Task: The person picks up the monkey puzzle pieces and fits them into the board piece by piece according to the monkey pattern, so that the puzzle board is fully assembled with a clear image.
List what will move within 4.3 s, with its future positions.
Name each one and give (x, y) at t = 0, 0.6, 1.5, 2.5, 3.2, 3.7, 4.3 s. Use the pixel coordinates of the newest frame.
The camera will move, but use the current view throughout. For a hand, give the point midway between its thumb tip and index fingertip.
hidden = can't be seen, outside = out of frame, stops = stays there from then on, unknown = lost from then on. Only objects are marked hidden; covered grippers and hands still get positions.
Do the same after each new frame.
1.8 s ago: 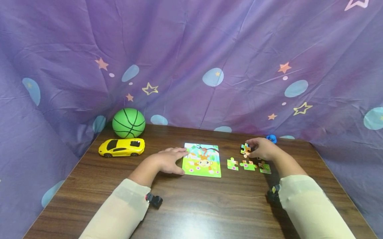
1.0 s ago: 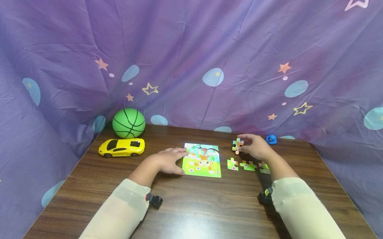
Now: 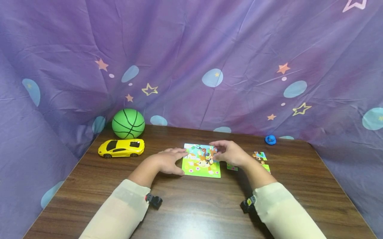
puzzle piece with monkey body: (209, 154) (203, 157) stops
right hand: (216, 151) (209, 154) (207, 156) (206, 158) (206, 158) (206, 157) (230, 143)

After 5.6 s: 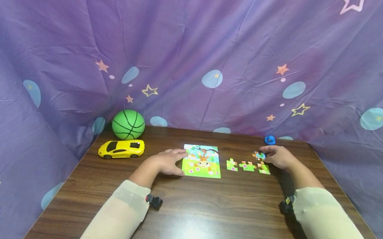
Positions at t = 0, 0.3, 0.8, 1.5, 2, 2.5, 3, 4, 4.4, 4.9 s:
blue and orange puzzle piece: (259, 156) (262, 154) (258, 150) (231, 148) (216, 146) (211, 154) (211, 157) stops
right hand: (265, 155) (266, 155) (261, 148) (236, 144) (221, 143) (217, 151) (217, 157) (216, 159) stops

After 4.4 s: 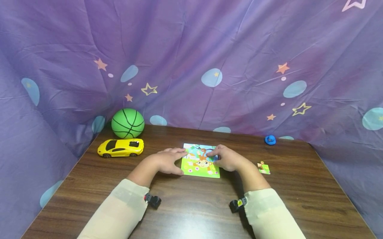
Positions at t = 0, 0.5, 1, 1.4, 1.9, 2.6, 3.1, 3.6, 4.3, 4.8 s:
green corner puzzle piece with flowers: (232, 165) (232, 165) (232, 165) (232, 165) (232, 165) (232, 164) (231, 165) (231, 165) (228, 160) (206, 158)
right hand: (215, 158) (215, 160) (216, 160) (216, 158) (233, 153) (238, 161) (238, 165) (238, 165) (235, 158) (214, 154)

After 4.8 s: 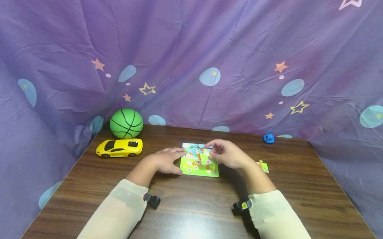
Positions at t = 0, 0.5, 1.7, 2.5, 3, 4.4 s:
green corner puzzle piece with flowers: (205, 157) (190, 157) (188, 165) (188, 168) stops
right hand: (213, 153) (196, 152) (196, 162) (196, 165) (206, 151) (249, 163)

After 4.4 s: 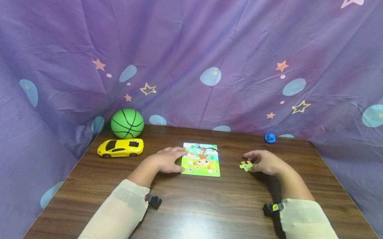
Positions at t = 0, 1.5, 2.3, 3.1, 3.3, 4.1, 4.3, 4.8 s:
green edge puzzle piece: (247, 165) (232, 164) (204, 160) (199, 165) (199, 166) (200, 168) stops
right hand: (250, 163) (236, 162) (212, 157) (206, 164) (207, 166) (207, 167) (208, 166) (213, 156)

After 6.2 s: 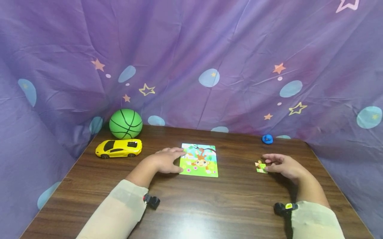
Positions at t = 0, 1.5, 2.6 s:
green and orange corner puzzle piece: (261, 167) (239, 162) (211, 164)
right hand: (266, 161) (243, 158) (218, 159)

